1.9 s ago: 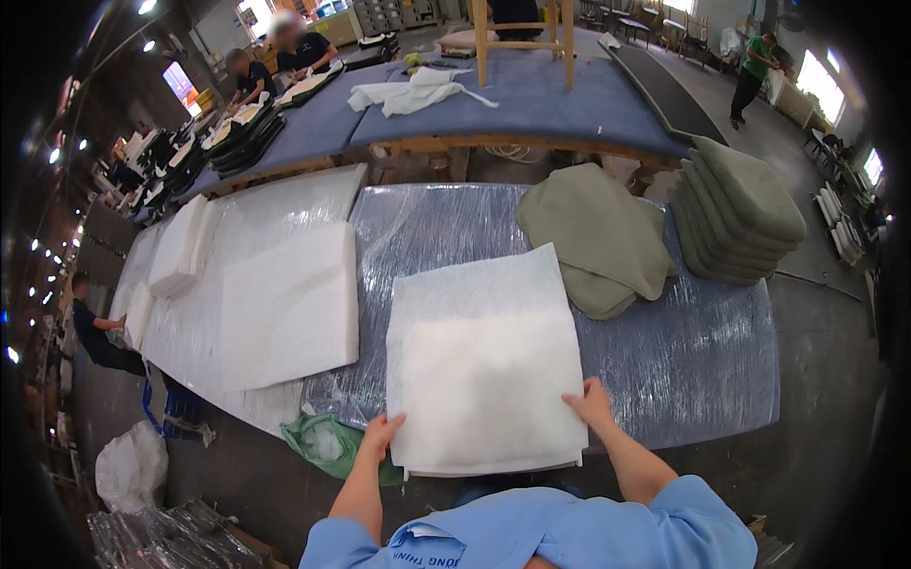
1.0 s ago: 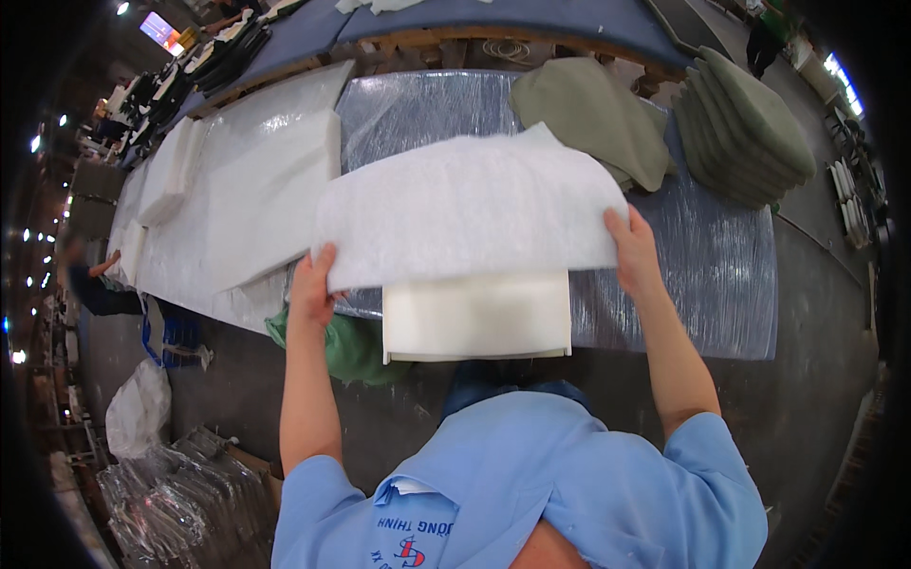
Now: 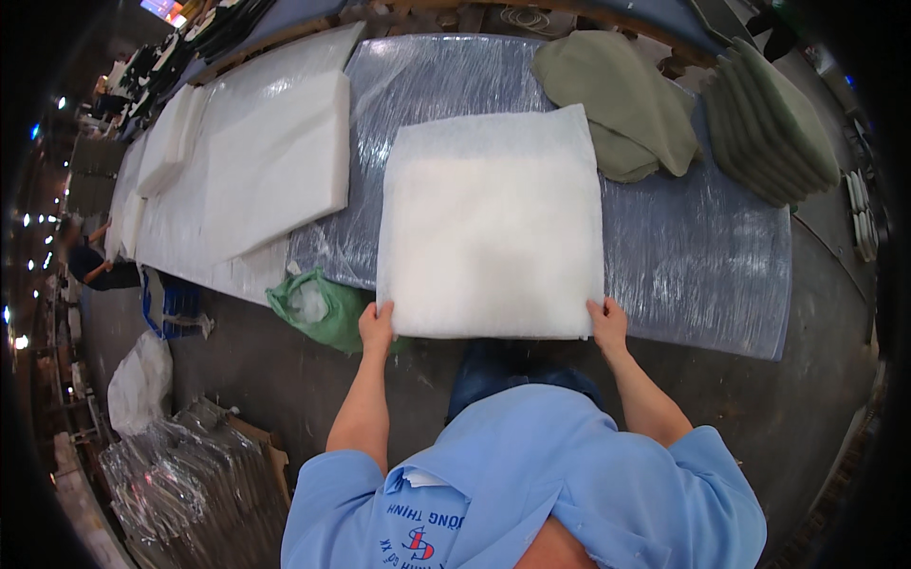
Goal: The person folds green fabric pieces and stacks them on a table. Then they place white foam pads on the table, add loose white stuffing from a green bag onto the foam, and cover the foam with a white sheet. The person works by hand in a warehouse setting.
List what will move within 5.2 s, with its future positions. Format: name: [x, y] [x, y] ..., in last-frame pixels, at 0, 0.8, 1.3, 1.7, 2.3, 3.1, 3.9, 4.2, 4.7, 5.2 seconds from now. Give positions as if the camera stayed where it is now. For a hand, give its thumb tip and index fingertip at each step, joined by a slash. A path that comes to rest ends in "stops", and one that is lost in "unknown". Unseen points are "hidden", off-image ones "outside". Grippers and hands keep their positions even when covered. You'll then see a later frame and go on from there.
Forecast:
left hand: [390, 300]/[390, 304] [391, 163]/[391, 180] [378, 170]/[387, 184] [383, 174]/[383, 190] [376, 175]/[378, 189] [370, 216]/[388, 234] [381, 252]/[389, 270] [370, 266]/[383, 277] [370, 284]/[382, 292] [368, 289]/[380, 294]
right hand: [588, 301]/[590, 303] [583, 148]/[588, 167] [598, 151]/[591, 167] [601, 173]/[600, 188] [599, 176]/[596, 189] [613, 214]/[606, 230] [599, 246]/[599, 263] [593, 264]/[591, 280] [594, 285]/[592, 297] [596, 295]/[593, 307]

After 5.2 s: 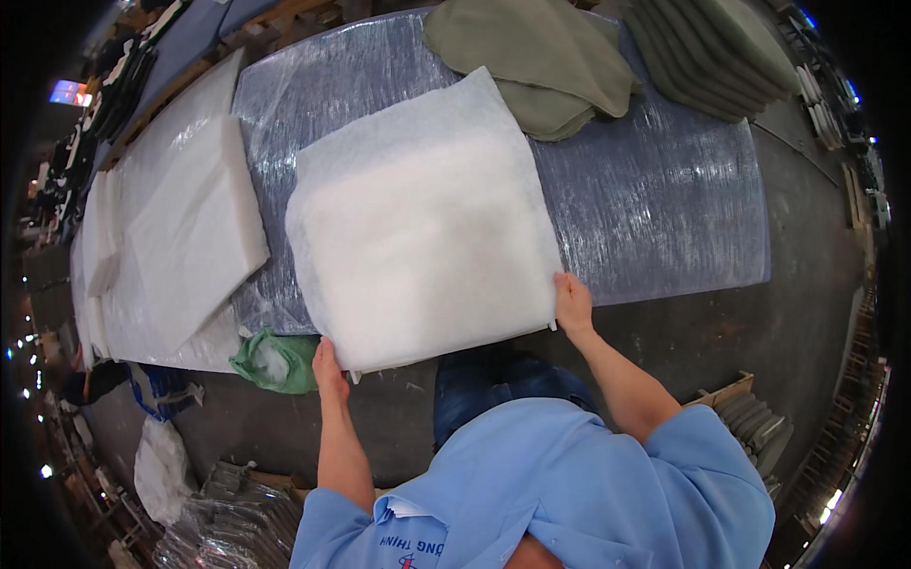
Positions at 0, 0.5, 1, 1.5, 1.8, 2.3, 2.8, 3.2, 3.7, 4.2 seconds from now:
left hand: [318, 335]/[333, 334] [309, 312]/[329, 312] [312, 294]/[322, 295] [308, 274]/[319, 276] [302, 262]/[316, 265] [298, 235]/[311, 239] [288, 216]/[298, 227] [304, 271]/[318, 273] [326, 326]/[332, 323] [331, 345]/[334, 344]
right hand: [555, 273]/[556, 286] [553, 232]/[545, 239] [547, 214]/[541, 223] [549, 197]/[545, 203] [539, 187]/[533, 196] [544, 172]/[540, 176] [545, 147]/[542, 154] [565, 200]/[558, 206] [563, 238]/[558, 242] [559, 291]/[561, 295]

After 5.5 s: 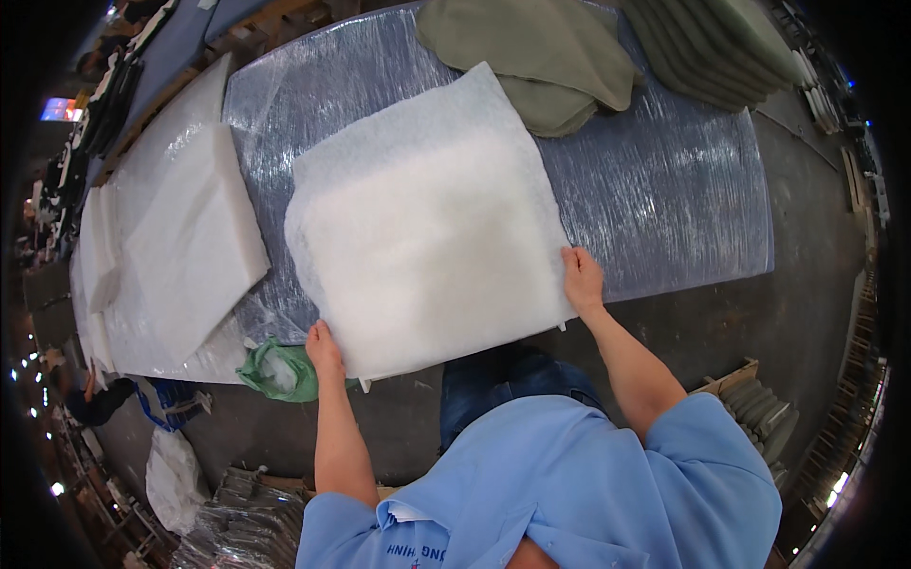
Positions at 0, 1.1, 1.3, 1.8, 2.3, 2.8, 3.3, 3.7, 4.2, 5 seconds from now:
left hand: [318, 315]/[329, 316] [349, 340]/[349, 335] [344, 338]/[357, 341] [341, 331]/[359, 335] [318, 333]/[329, 333] [323, 300]/[339, 310] [317, 301]/[330, 310] [331, 279]/[329, 279] [320, 264]/[332, 272] [312, 231]/[321, 243]
right hand: [564, 246]/[566, 258] [524, 295]/[550, 268] [524, 287]/[544, 268] [551, 258]/[536, 280] [551, 266]/[559, 256] [512, 258]/[526, 251] [531, 254]/[549, 238] [515, 231]/[541, 208] [501, 217]/[510, 217] [505, 174]/[522, 191]

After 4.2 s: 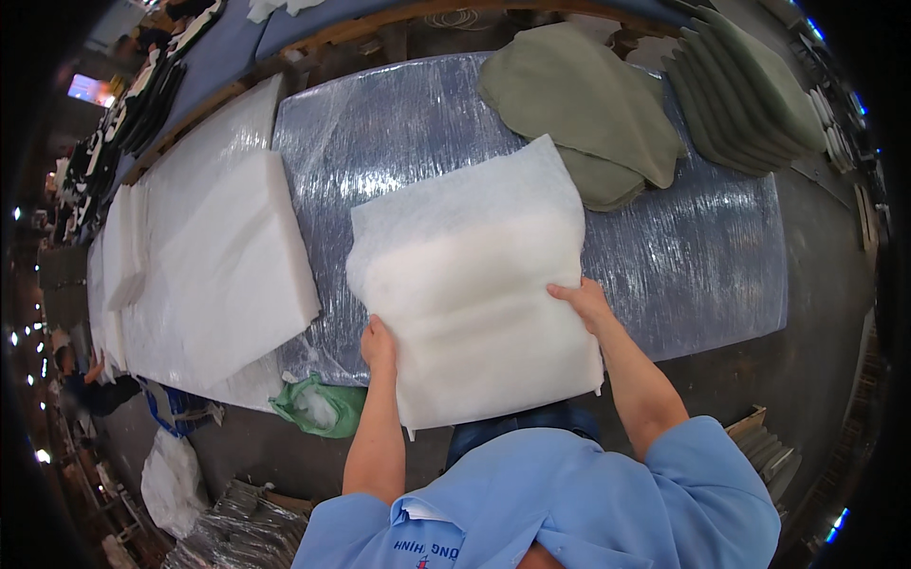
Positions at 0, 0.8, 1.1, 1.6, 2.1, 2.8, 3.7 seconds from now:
left hand: [371, 313]/[380, 320] [368, 281]/[372, 291] [348, 280]/[370, 287] [367, 256]/[371, 262] [327, 287]/[325, 288] [359, 266]/[373, 284] [359, 256]/[381, 262]
right hand: [549, 286]/[555, 284] [556, 245]/[567, 260] [576, 231]/[573, 256] [567, 218]/[568, 231] [603, 220]/[599, 222] [563, 216]/[564, 241] [559, 202]/[562, 229]

